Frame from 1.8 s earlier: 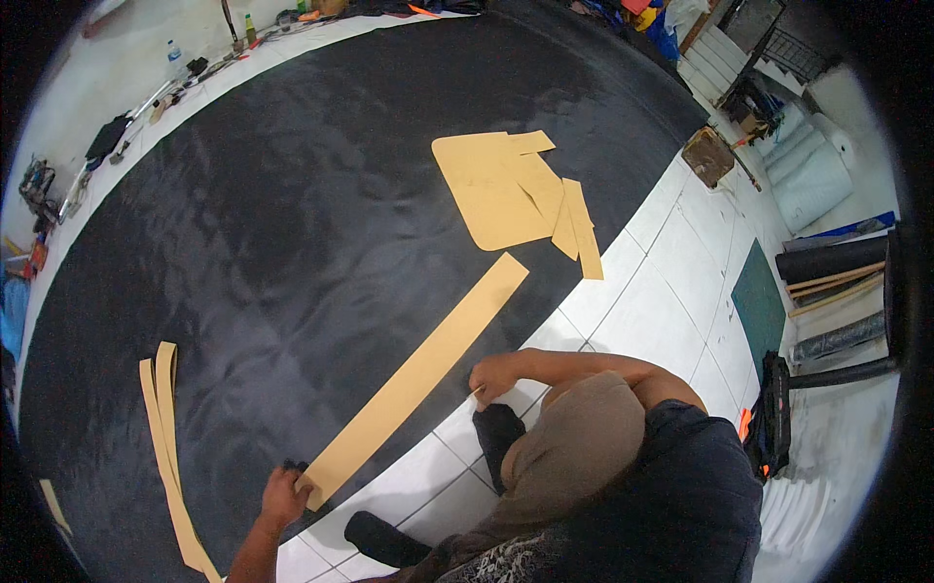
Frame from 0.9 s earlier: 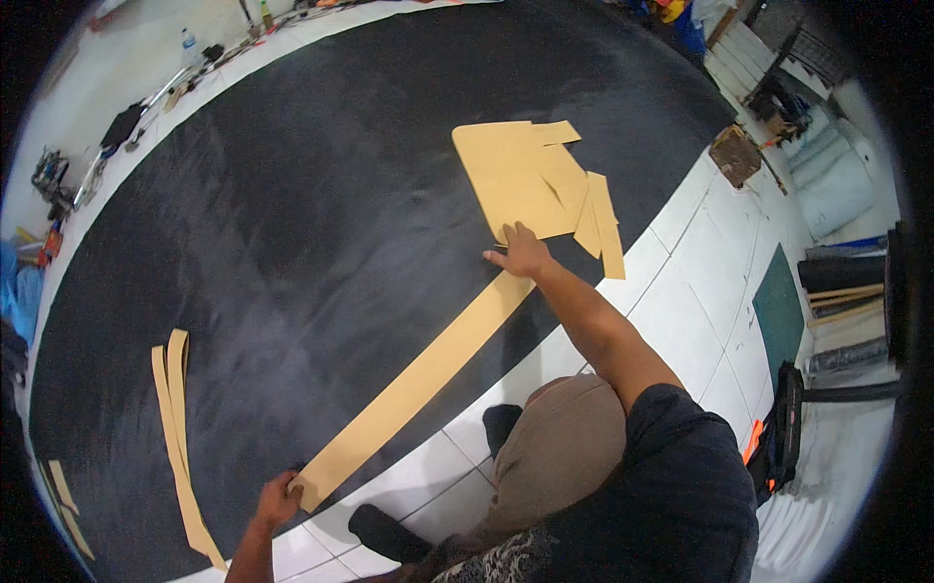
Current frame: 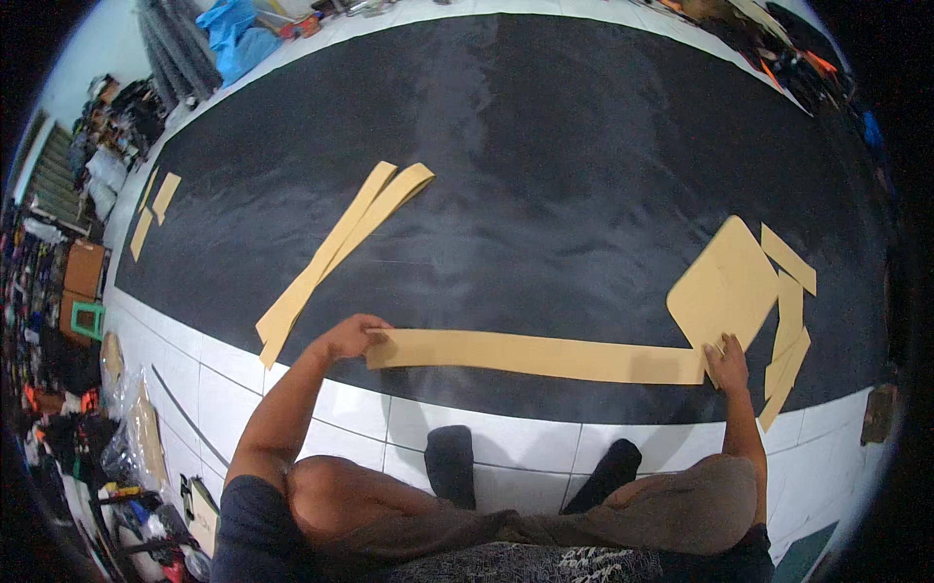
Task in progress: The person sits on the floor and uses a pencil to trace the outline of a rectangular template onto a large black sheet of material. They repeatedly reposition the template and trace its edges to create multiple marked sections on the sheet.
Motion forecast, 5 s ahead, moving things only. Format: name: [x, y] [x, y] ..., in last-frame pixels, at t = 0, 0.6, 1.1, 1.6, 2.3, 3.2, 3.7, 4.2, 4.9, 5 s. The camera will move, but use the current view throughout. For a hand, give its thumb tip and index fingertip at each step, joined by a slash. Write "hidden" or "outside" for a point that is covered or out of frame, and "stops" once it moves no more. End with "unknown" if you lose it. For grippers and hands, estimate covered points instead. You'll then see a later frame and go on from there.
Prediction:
long tan paper strip: [543, 356] [368, 271] [342, 253] [337, 251] [322, 249] stops
tan rounded rectangular template: [725, 291] [718, 301] [716, 296] [624, 306] [612, 323] [537, 335] [525, 344] stops
thin yellow pencil: [711, 376] hidden hidden [606, 366] hidden [638, 359] [625, 367] stops
left hand: [385, 338]/[390, 334] [277, 361]/[279, 358] [308, 334]/[296, 319] [377, 285]/[357, 272] [407, 304]/[394, 279] [386, 353]/[389, 317] [427, 381]/[439, 335] [424, 382]/[431, 345] [424, 386]/[433, 337] [426, 385]/[434, 336]
right hand: [708, 349]/[727, 334] [698, 351]/[716, 336] [696, 345]/[714, 331] [603, 375]/[614, 346] [662, 367]/[680, 340] [624, 383]/[639, 338] [615, 391]/[621, 351] stops

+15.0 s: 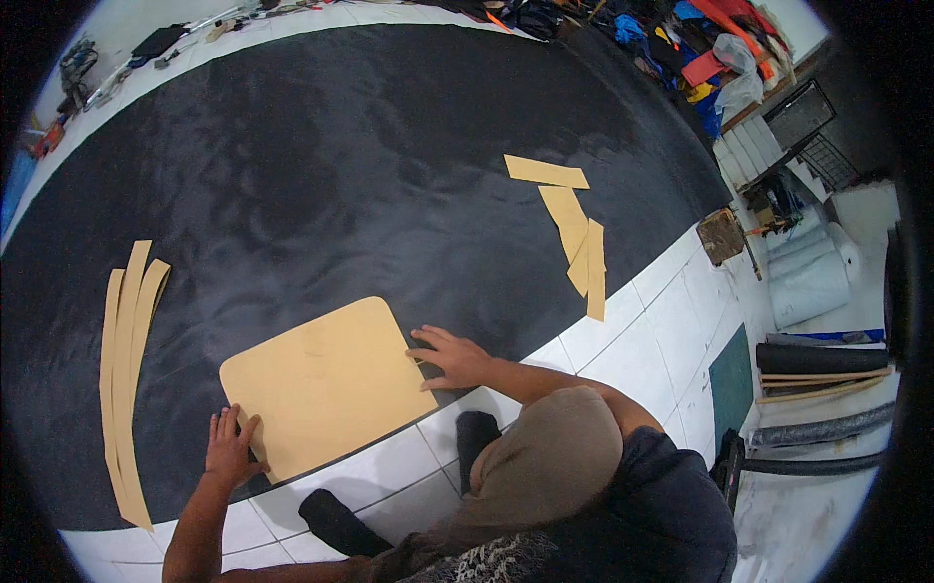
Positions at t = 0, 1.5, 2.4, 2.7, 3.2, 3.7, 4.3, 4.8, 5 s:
tan rounded rectangular template: [327, 386] [323, 383] [321, 384] [315, 390] stops
thin yellow pencil: [423, 361] [431, 352] [428, 353] [312, 304] [272, 459] [276, 466] [252, 455] [273, 463] [275, 463]
left hand: [267, 472]/[253, 419] [300, 461]/[287, 418] [334, 434]/[293, 406] [334, 436]/[293, 408] [316, 428]/[291, 404] [319, 427]/[293, 403] stops
right hand: [427, 388]/[410, 353] [437, 381]/[419, 344] [432, 367]/[418, 339] [305, 309]/[311, 308] [269, 461]/[265, 454] [270, 465]/[262, 455] [260, 464]/[251, 455] [273, 467]/[269, 462] [280, 470]/[276, 466]

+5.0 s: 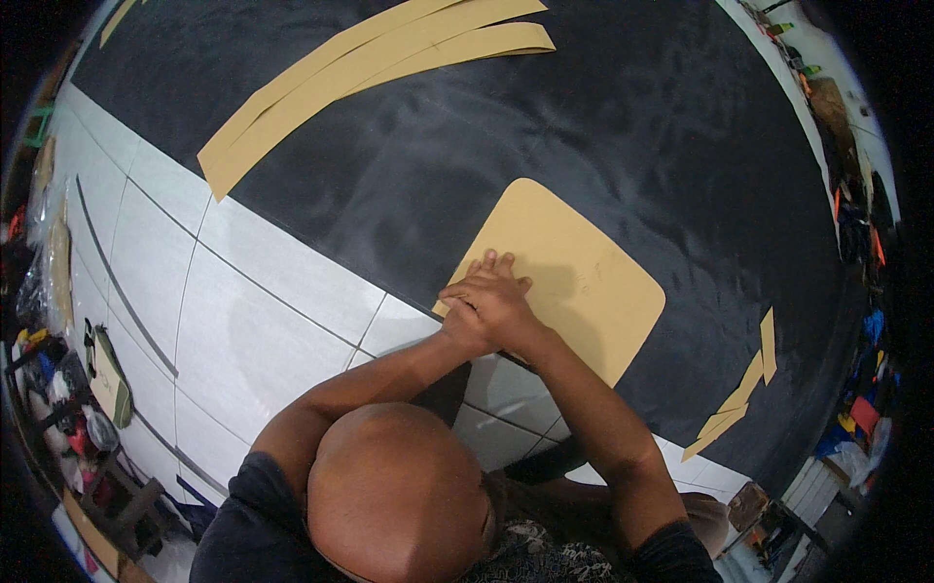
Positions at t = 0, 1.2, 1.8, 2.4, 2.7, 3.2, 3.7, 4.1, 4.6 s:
thin yellow pencil: [454, 297] [532, 183] [594, 232] [613, 247] [647, 276] [662, 301] [656, 320] [655, 305] [641, 333]
left hand: [521, 318]/[527, 276] [518, 337]/[524, 279] [515, 336]/[534, 273] [511, 337]/[538, 268] [514, 336]/[566, 283] [510, 338]/[566, 292] stops
right hand: [454, 309]/[448, 298] [533, 180]/[530, 177] [592, 227]/[590, 222] [613, 246]/[609, 240] [645, 271]/[641, 268] [662, 297]/[658, 293] [656, 317]/[658, 311] [656, 306]/[656, 298] [636, 340]/[638, 332]

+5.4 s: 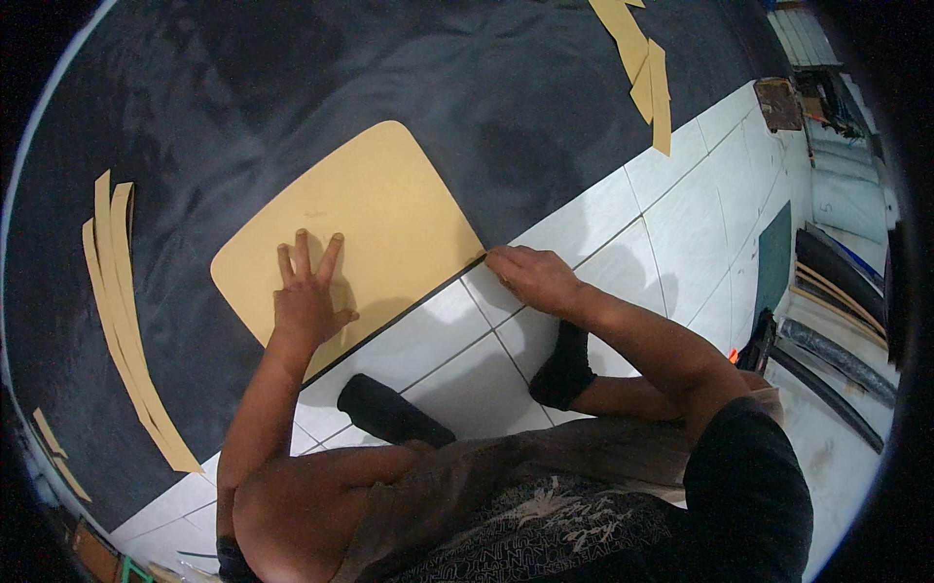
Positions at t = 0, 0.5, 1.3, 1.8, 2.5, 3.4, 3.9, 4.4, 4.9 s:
tan rounded rectangular template: [347, 245] [342, 252] [338, 253] [337, 257] [343, 251] [336, 257] [336, 257] [317, 191] [285, 129]
thin yellow pencil: [489, 257] [395, 337] [322, 380] [421, 307] [506, 251] [437, 294] [334, 383] [389, 174] [309, 38]
left hand: [350, 319]/[339, 236] [342, 318]/[344, 232] [342, 315]/[347, 229] [342, 318]/[347, 229] [339, 317]/[344, 232] [339, 322]/[345, 232] [338, 317]/[341, 233] [247, 275]/[220, 256] [193, 296]/[183, 287]
right hand: [505, 274]/[492, 258] [409, 349]/[394, 341] [320, 384]/[312, 378] [419, 322]/[408, 310] [499, 259]/[493, 250] [453, 306]/[434, 294] [359, 392]/[342, 383] [395, 213]/[386, 188] [330, 71]/[321, 55]

